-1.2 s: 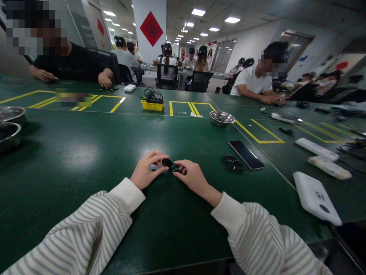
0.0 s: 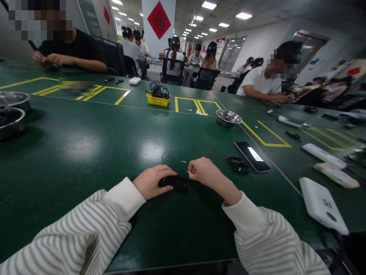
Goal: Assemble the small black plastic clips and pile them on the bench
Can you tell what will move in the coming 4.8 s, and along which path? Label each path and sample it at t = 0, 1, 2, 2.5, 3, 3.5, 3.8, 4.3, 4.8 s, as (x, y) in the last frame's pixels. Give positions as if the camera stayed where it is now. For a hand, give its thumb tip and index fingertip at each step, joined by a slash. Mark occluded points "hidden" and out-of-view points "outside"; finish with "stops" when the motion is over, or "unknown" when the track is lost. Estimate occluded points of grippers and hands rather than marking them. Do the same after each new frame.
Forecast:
right hand: (192, 173)/(190, 175) (177, 183)/(174, 183) (186, 161)/(184, 160) (192, 173)/(190, 175) (185, 177)/(183, 178) (178, 181)/(176, 181) (178, 181)/(177, 182) (188, 164)/(187, 167) (192, 164)/(191, 167)

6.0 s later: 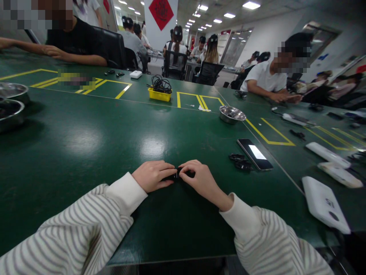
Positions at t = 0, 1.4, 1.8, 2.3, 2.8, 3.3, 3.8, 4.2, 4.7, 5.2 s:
black plastic clip: (177, 174) (180, 184) (178, 186) (176, 185) (174, 182) (174, 182) (175, 182) (179, 185) (181, 185) (178, 181)
small metal pin: hidden (178, 172) (180, 173) (188, 179) hidden hidden hidden hidden hidden hidden
left hand: (173, 181)/(177, 173) (175, 191)/(176, 189) (175, 193)/(178, 186) (173, 193)/(178, 179) (173, 189)/(178, 177) (172, 190)/(181, 176) (173, 187)/(181, 180) (175, 192)/(182, 187) (174, 190)/(182, 183) (174, 185)/(180, 178)
right hand: (182, 174)/(181, 177) (186, 163)/(184, 163) (187, 173)/(186, 175) (191, 179)/(190, 180) (179, 183)/(178, 183) (179, 183)/(178, 184) (178, 183)/(178, 184) (172, 170)/(173, 166) (191, 173)/(190, 174) (182, 180)/(181, 180)

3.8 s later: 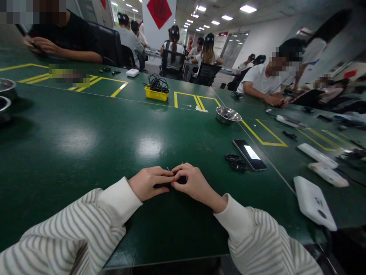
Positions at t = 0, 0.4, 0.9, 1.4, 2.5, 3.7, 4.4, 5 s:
black plastic clip: (172, 183) (176, 186) (177, 185) (175, 182) (173, 181) (175, 180) (171, 173) (171, 172)
small metal pin: (184, 163) (184, 163) (184, 163) (184, 163) (184, 163) (184, 163) (188, 165) (174, 168)
left hand: (169, 188)/(177, 180) (170, 192)/(178, 188) (170, 191)/(178, 184) (170, 185)/(176, 178) (170, 184)/(176, 178) (170, 185)/(178, 178) (168, 178)/(175, 171) (168, 176)/(174, 170)
right hand: (174, 184)/(174, 185) (169, 170)/(170, 166) (187, 174)/(187, 174) (179, 181)/(177, 181) (178, 179)/(176, 181) (188, 162)/(186, 165) (190, 165)/(189, 166) (177, 172)/(175, 174)

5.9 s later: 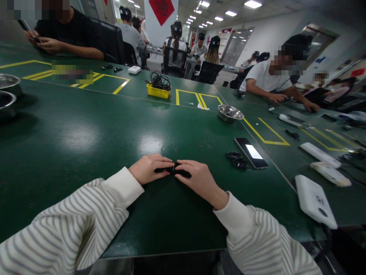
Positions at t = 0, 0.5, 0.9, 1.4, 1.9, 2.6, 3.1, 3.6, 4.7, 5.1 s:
black plastic clip: (173, 170) (171, 166) (138, 155) (84, 155) (84, 156) (84, 157) (76, 154) (65, 150) stops
black plastic clip: (233, 156) (233, 156) (233, 156) (233, 156) (233, 156) (233, 156) (231, 154) (190, 155) (169, 149) (168, 173)
left hand: (169, 172)/(175, 167) (167, 170)/(172, 164) (135, 158)/(140, 153) (78, 152)/(83, 152) (74, 152)/(75, 154) (73, 151)/(76, 154) (80, 153)/(78, 144) (111, 152)/(109, 145) (171, 152)/(172, 143) (166, 176)/(167, 168)
right hand: (178, 175)/(175, 170) (175, 169)/(174, 168) (141, 156)/(141, 155) (85, 155)/(89, 157) (84, 156)/(86, 156) (173, 144)/(170, 139) (234, 152)/(233, 151) (194, 150)/(194, 153) (187, 154)/(182, 149) (180, 157)/(180, 155)

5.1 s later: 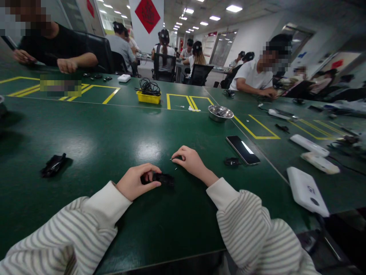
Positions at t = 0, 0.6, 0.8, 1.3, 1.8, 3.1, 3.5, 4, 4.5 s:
left hand: (159, 182)/(160, 174) (161, 188)/(167, 172) (160, 189)/(168, 175) (161, 188)/(167, 176) (161, 186)/(168, 177) stops
right hand: (173, 161)/(173, 159) (186, 166)/(185, 166) (180, 165)/(179, 167) (166, 181)/(165, 183) (165, 181)/(165, 183) (169, 180)/(168, 180) (169, 181)/(168, 183) stops

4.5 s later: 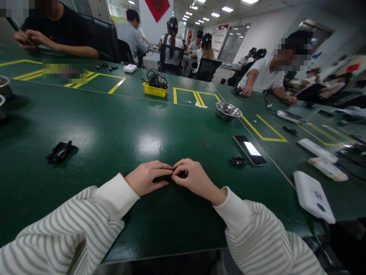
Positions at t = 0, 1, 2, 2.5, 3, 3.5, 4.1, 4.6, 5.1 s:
black plastic clip: (169, 176) (172, 176) (171, 175) (171, 174) (171, 175) (169, 169) (99, 163) (91, 153) (84, 144)
left hand: (167, 181)/(174, 174) (167, 180)/(173, 173) (168, 181)/(174, 173) (167, 181)/(173, 173) (167, 179)/(172, 172) (163, 175)/(169, 169) (92, 169)/(99, 161) unknown
right hand: (174, 177)/(173, 179) (191, 172)/(189, 173) (177, 175)/(176, 178) (177, 176)/(177, 179) (175, 179)/(174, 175) (173, 175)/(170, 172) (104, 165)/(103, 161) (143, 153)/(139, 146) (244, 150)/(240, 148)

